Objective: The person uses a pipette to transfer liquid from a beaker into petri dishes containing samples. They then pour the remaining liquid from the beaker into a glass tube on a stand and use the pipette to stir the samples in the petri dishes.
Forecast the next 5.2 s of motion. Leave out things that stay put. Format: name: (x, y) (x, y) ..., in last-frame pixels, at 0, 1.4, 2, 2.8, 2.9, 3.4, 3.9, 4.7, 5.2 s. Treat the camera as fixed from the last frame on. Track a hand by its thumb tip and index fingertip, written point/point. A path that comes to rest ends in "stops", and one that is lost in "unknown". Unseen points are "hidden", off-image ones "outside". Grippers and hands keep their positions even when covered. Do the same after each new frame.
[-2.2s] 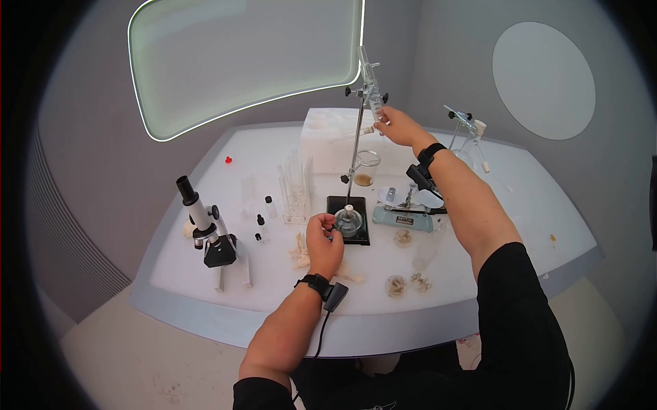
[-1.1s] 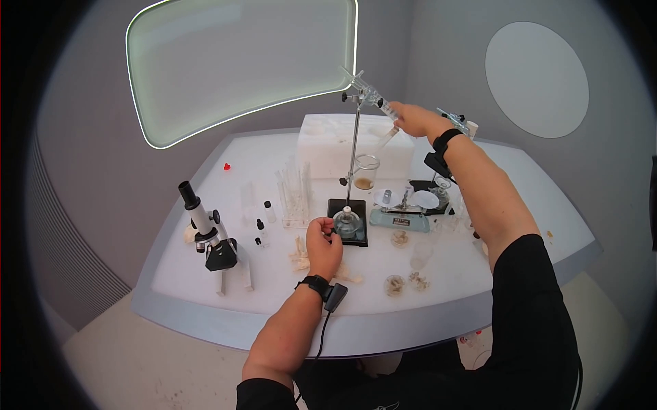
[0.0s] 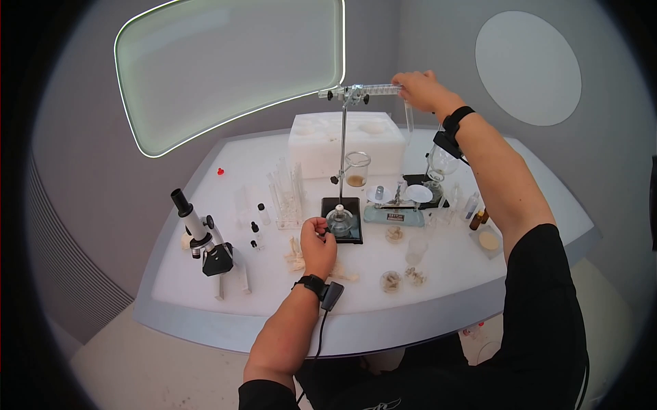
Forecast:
glass beaker: (356, 170) (356, 170) (357, 170) (357, 162) (357, 158) (363, 151) (379, 197) (391, 224) (437, 221)
right hand: (402, 92)/(395, 86) (354, 170)/(364, 143) (353, 168)/(361, 146) (352, 161)/(358, 140) (351, 157)/(360, 134) (355, 146)/(374, 123) (372, 192)/(383, 162) (386, 248)/(383, 208) (435, 236)/(437, 204)

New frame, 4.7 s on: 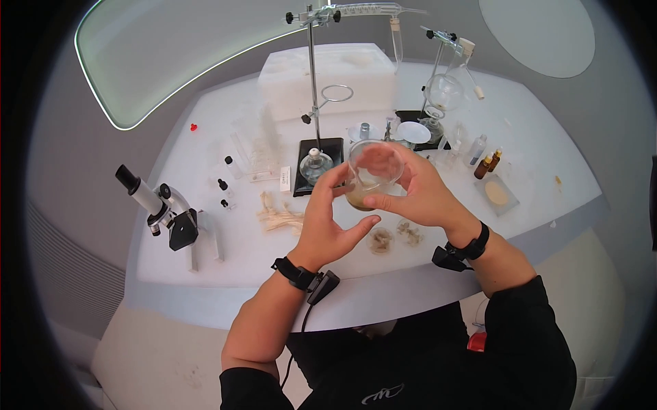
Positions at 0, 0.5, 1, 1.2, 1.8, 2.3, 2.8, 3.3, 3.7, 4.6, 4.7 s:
glass beaker: (372, 176) (437, 171) (438, 176) (433, 177) (424, 184) (420, 186) (419, 186) (420, 185) (421, 184) (352, 76) (346, 73)
left hand: (371, 215)/(349, 165) (350, 201)/(344, 173) (349, 203)/(347, 176) (348, 202)/(347, 176) (346, 201)/(342, 174) stops
right hand: (368, 208)/(364, 153) (434, 189)/(437, 147) (439, 195)/(428, 162) (441, 192)/(424, 162) (441, 181)/(412, 170) (435, 183)/(407, 172) (435, 185)/(407, 173) (437, 187)/(409, 170) (438, 189)/(414, 167) (341, 85)/(360, 63) (334, 81)/(355, 60)

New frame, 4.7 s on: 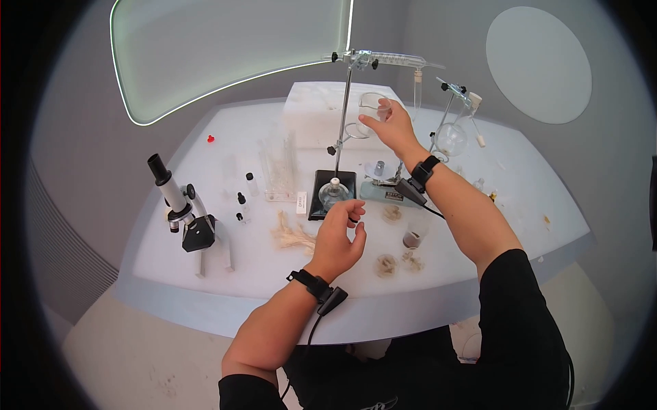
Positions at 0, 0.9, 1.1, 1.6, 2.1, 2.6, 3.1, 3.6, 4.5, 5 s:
glass condenser tube with adapter: (387, 58) (387, 58) (387, 58) (387, 58) (386, 62) (373, 66) (367, 68) (363, 69) (353, 67) (350, 66)
glass beaker: (372, 115) (359, 137) (358, 141) (351, 140) stops
right hand: (360, 120)/(378, 103) (352, 133)/(367, 118) (351, 136)/(365, 126) (397, 94)/(399, 79) (423, 86)/(419, 61) (395, 110)/(400, 83) (370, 107)/(376, 97) (362, 101)/(367, 97) (348, 92)/(359, 98) (341, 90)/(350, 100)

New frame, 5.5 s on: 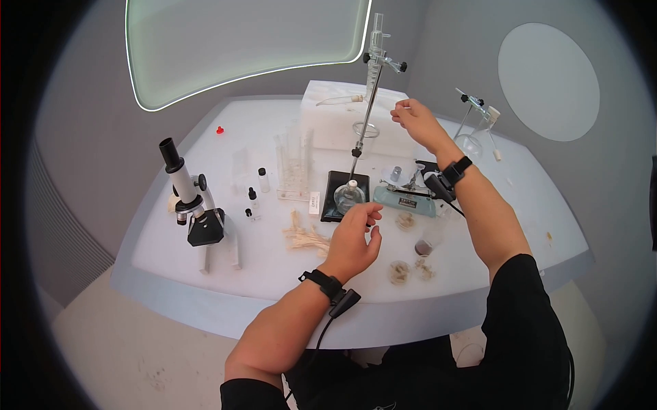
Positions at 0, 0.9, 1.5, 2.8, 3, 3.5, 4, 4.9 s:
translucent plastic cup: (427, 242) (427, 242) (429, 240) (428, 252) (425, 254) (423, 252) (419, 258) (417, 261)
left hand: (375, 230)/(379, 208) (379, 236)/(383, 210) (393, 287)/(412, 245) (394, 292)/(398, 267) stops
right hand: (397, 106)/(396, 107) (442, 237)/(438, 212) (431, 256)/(426, 227) (428, 264)/(429, 238) (427, 267)/(427, 242) (429, 262)/(430, 240) (427, 263)/(421, 244) (427, 264)/(419, 248)

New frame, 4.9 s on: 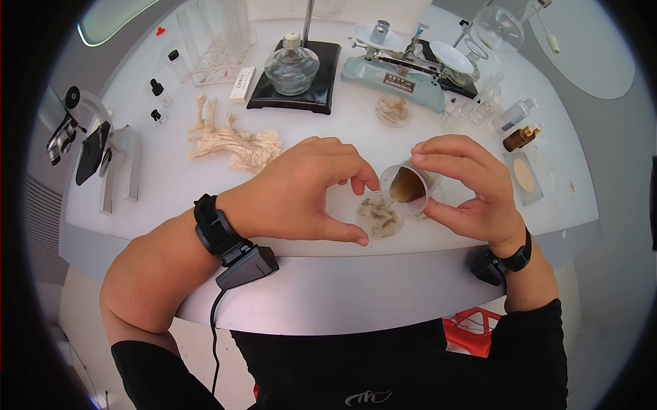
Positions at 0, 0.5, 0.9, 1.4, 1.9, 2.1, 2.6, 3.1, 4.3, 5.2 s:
translucent plastic cup: (409, 188) (408, 187) (407, 188) (407, 189) (409, 184) (409, 181) (406, 176) (406, 175) (420, 175) (420, 203)

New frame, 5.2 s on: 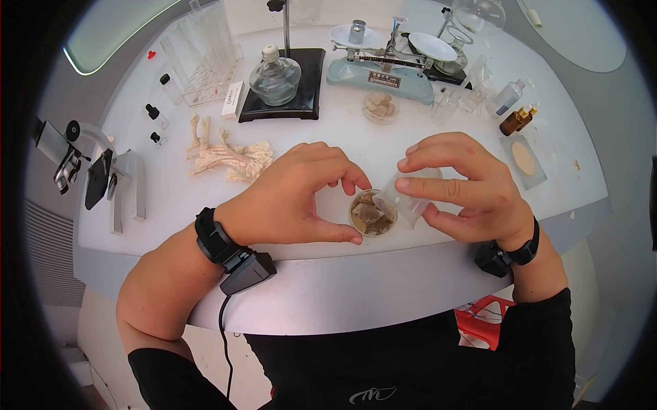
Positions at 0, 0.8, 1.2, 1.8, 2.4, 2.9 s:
translucent plastic cup: (404, 198) (401, 201) (403, 198) (420, 133) (413, 134) (412, 134)
right hand: (432, 200)/(400, 188) (429, 203)/(397, 189) (429, 202)/(403, 182) (421, 154)/(426, 118) (416, 158)/(415, 122) (417, 164)/(417, 127)

